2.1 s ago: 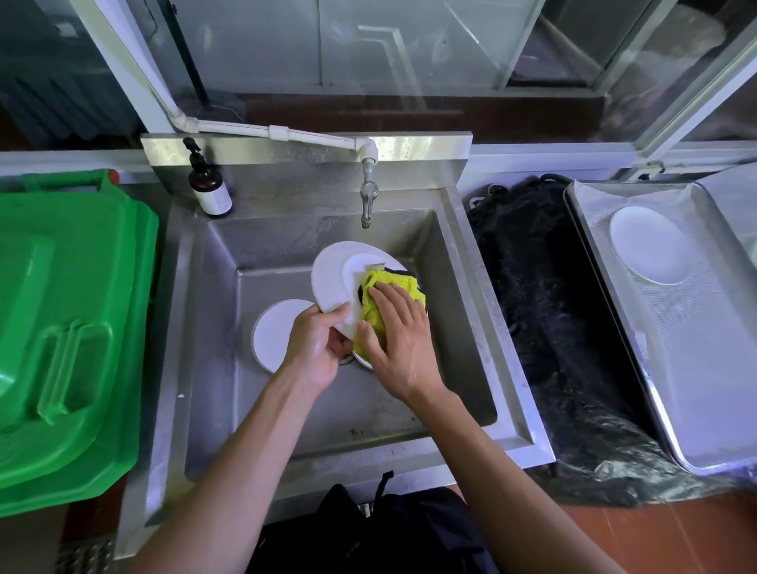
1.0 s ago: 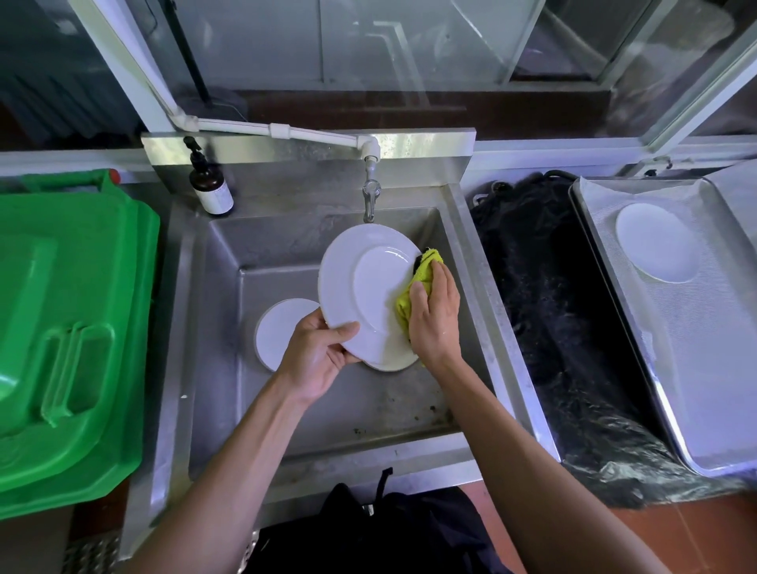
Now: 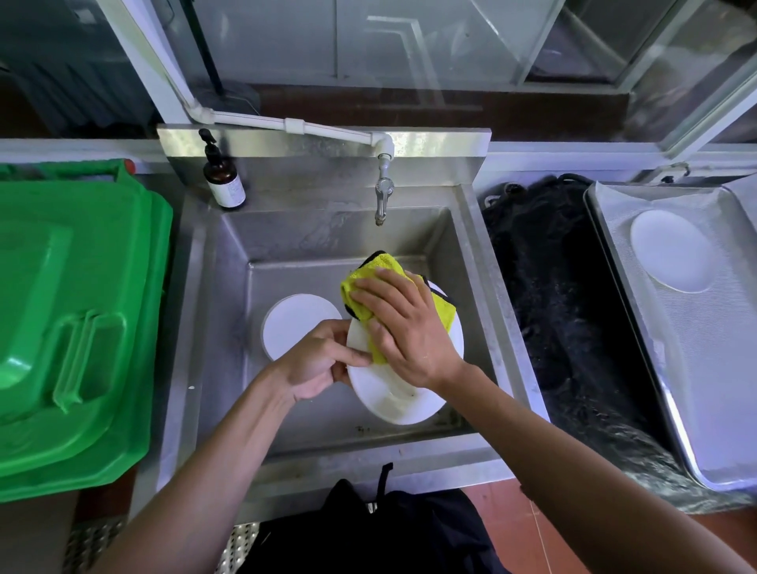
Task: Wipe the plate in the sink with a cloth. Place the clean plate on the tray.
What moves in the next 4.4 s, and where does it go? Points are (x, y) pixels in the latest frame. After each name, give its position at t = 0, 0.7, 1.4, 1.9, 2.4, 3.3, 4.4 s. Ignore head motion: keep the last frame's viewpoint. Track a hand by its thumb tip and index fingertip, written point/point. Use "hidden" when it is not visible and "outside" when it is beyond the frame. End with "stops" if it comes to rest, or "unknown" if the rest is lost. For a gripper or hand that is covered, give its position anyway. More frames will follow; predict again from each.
yellow cloth with black trim: (390, 296) (416, 289) (409, 314) (421, 306) (424, 289) (474, 292) outside
white round plate: (405, 352) (389, 325) (381, 302) (373, 300) (381, 323) (433, 315) (706, 252)
left hand: (372, 361)/(385, 345) (372, 347)/(379, 328) (368, 328)/(375, 306) (355, 331)/(364, 305) (354, 350)/(363, 328) (422, 323)/(427, 319) (682, 263)/(721, 261)
right hand: (375, 315)/(359, 290) (419, 294)/(423, 270) (400, 334)/(406, 304) (406, 317)/(431, 292) (424, 292)/(437, 265) (478, 303)/(481, 278) outside

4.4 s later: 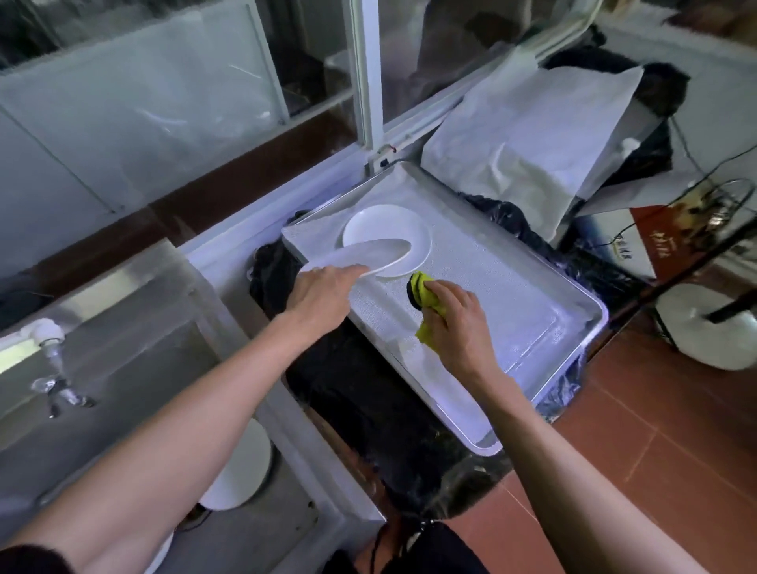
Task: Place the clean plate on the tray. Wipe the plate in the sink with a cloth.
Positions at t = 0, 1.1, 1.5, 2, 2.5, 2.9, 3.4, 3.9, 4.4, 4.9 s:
yellow cloth with black trim: (425, 303) (445, 283) (445, 282) (447, 282) (387, 277) (246, 325) (141, 441) (170, 454) (199, 461) (203, 459)
white round plate: (358, 257) (388, 240) stops
left hand: (330, 288)/(366, 261) (378, 277)/(400, 246) (373, 283)/(398, 253) (381, 277)/(386, 280) (339, 301)/(340, 290) (219, 386)/(226, 371) (121, 492)/(132, 473) (157, 504)/(168, 494) (190, 496)/(197, 480) (193, 491)/(190, 483)
right hand: (430, 313)/(427, 287) (450, 291)/(446, 271) (450, 290)/(446, 271) (453, 289)/(448, 271) (395, 282)/(386, 264) (253, 330)/(238, 305) (146, 444)/(135, 422) (175, 454)/(167, 435) (201, 462)/(196, 445) (206, 460)/(199, 443)

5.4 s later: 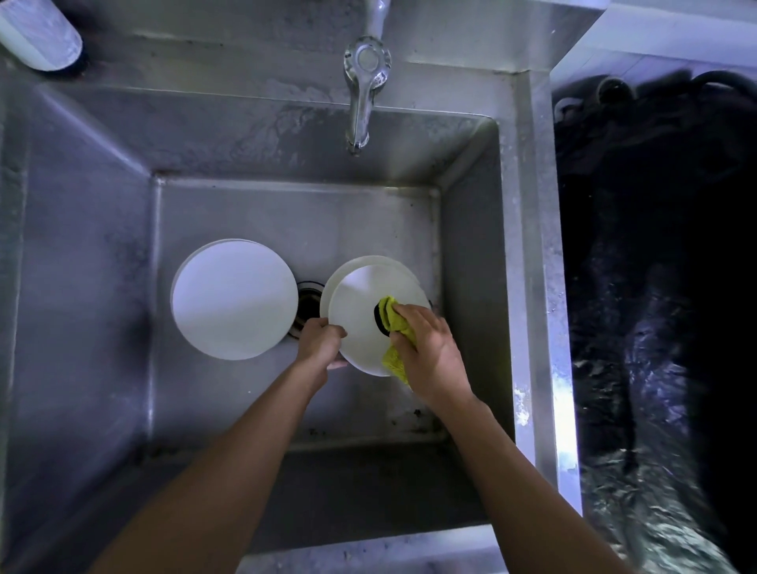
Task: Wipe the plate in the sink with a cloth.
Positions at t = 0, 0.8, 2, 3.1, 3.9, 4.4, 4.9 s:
yellow cloth with black trim: (393, 330) (416, 352) (423, 568) (511, 479) (401, 418) (342, 330) (156, 422)
white round plate: (380, 320) (373, 323) (449, 479) (440, 413) (324, 346) (280, 354) (307, 410)
left hand: (341, 334)/(344, 322) (347, 368)/(349, 324) outside outside/(407, 504) (234, 521)/(242, 426) (107, 505)/(159, 416) (98, 530)/(167, 453)
right hand: (398, 333)/(398, 306) (429, 364)/(422, 319) outside/(315, 566) (486, 526)/(486, 422) (373, 466)/(379, 364) (299, 367)/(310, 269) (135, 481)/(51, 391)

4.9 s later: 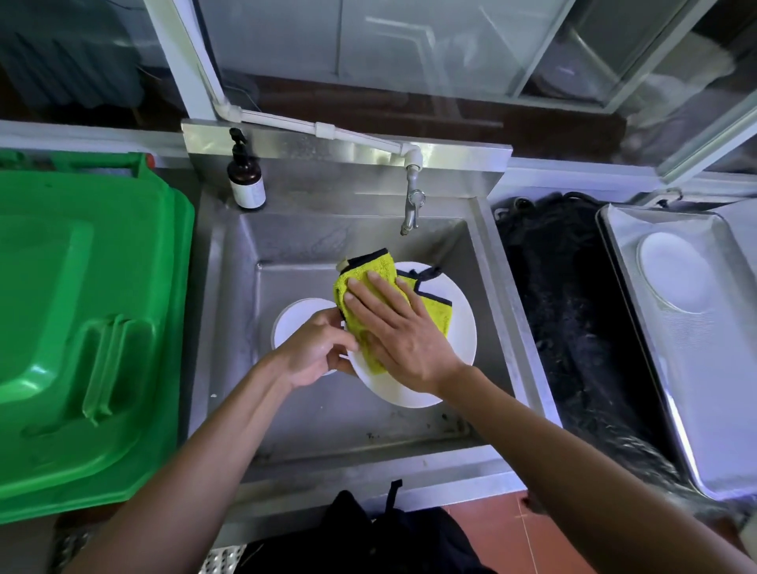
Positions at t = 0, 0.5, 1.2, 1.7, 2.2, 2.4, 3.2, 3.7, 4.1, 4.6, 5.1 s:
yellow cloth with black trim: (384, 302) (415, 279) (409, 323) (442, 320) (452, 337) (452, 341) (447, 316) (453, 303) (448, 310) (427, 322) (402, 306)
white round plate: (410, 335) (407, 332) (400, 301) (407, 304) (408, 320) (398, 326) (406, 338) (404, 307) (397, 304) (376, 297) (391, 303)
left hand: (359, 350)/(373, 330) (365, 349)/(379, 325) (366, 339)/(374, 308) (372, 342)/(381, 314) (367, 349)/(380, 325) (356, 346)/(371, 324) (369, 333)/(398, 313) (345, 297)/(366, 321) (373, 297)/(383, 296) (361, 301)/(361, 281) (376, 309)/(380, 290)
right hand: (370, 332)/(355, 291) (398, 287)/(397, 251) (391, 335)/(403, 301) (435, 325)/(465, 305) (454, 317)/(469, 294) (449, 319)/(457, 297) (455, 321)/(450, 298) (461, 312)/(455, 288) (448, 326)/(443, 300) (434, 331)/(433, 294) (409, 311)/(411, 282)

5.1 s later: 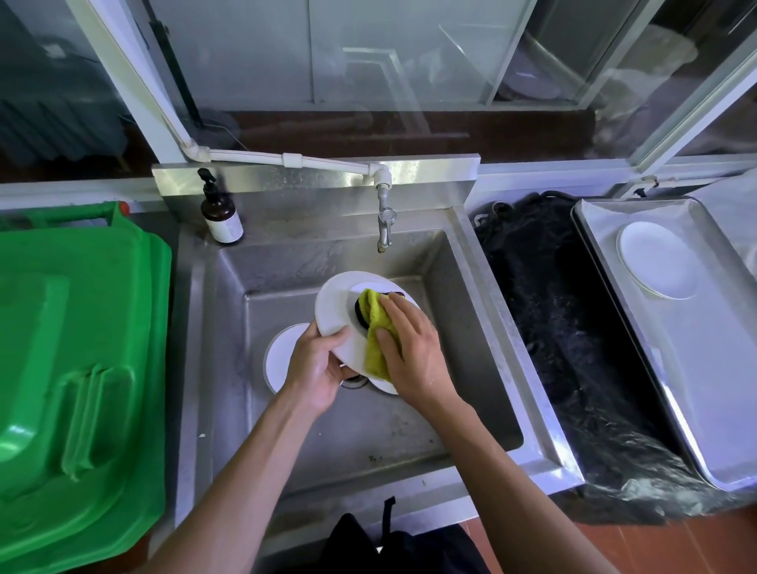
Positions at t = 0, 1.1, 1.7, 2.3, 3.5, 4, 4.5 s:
yellow cloth with black trim: (377, 325) (413, 309) (406, 296) (371, 322) (397, 328) (405, 344) (434, 319)
white round plate: (367, 323) (370, 311) (384, 342) (390, 372) (372, 340) (359, 320) (387, 336)
left hand: (351, 331)/(355, 312) (354, 334)/(358, 311) (360, 361)/(366, 339) (362, 380)/(373, 360) (359, 365)/(362, 339) (345, 347)/(348, 321) (362, 365)/(367, 336)
right hand: (384, 330)/(384, 301) (419, 313)/(433, 286) (406, 291)/(403, 265) (360, 336)/(345, 306) (393, 339)/(406, 310) (405, 349)/(427, 326) (442, 319)/(448, 296)

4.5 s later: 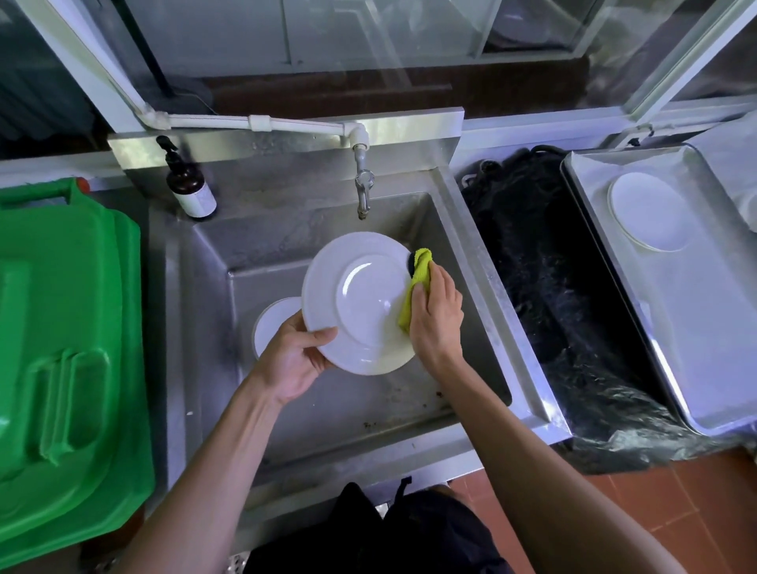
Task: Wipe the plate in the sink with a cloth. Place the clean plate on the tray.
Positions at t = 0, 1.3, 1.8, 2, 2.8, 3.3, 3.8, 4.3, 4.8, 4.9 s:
yellow cloth with black trim: (416, 284) (577, 221) (704, 256) (723, 273) (724, 281) (717, 291) (716, 281) (615, 241) (440, 281) (420, 291)
white round plate: (363, 303) (540, 235) (676, 188) (691, 201) (661, 221) (659, 212) stops
left hand: (341, 335)/(346, 305) (542, 243)/(541, 236) (646, 197)/(679, 188) (673, 209)/(700, 204) (635, 251)/(677, 237) (636, 251)/(669, 228) (639, 249)/(647, 241) (534, 263)/(540, 257) (384, 308)/(387, 295) (370, 315)/(374, 303)
right hand: (424, 284)/(430, 259) (585, 234)/(586, 207) (708, 263)/(712, 237) (728, 284)/(731, 258) (726, 286)/(730, 265) (722, 298)/(725, 283) (722, 288)/(722, 269) (619, 243)/(614, 219) (447, 281)/(438, 259) (428, 293)/(419, 270)

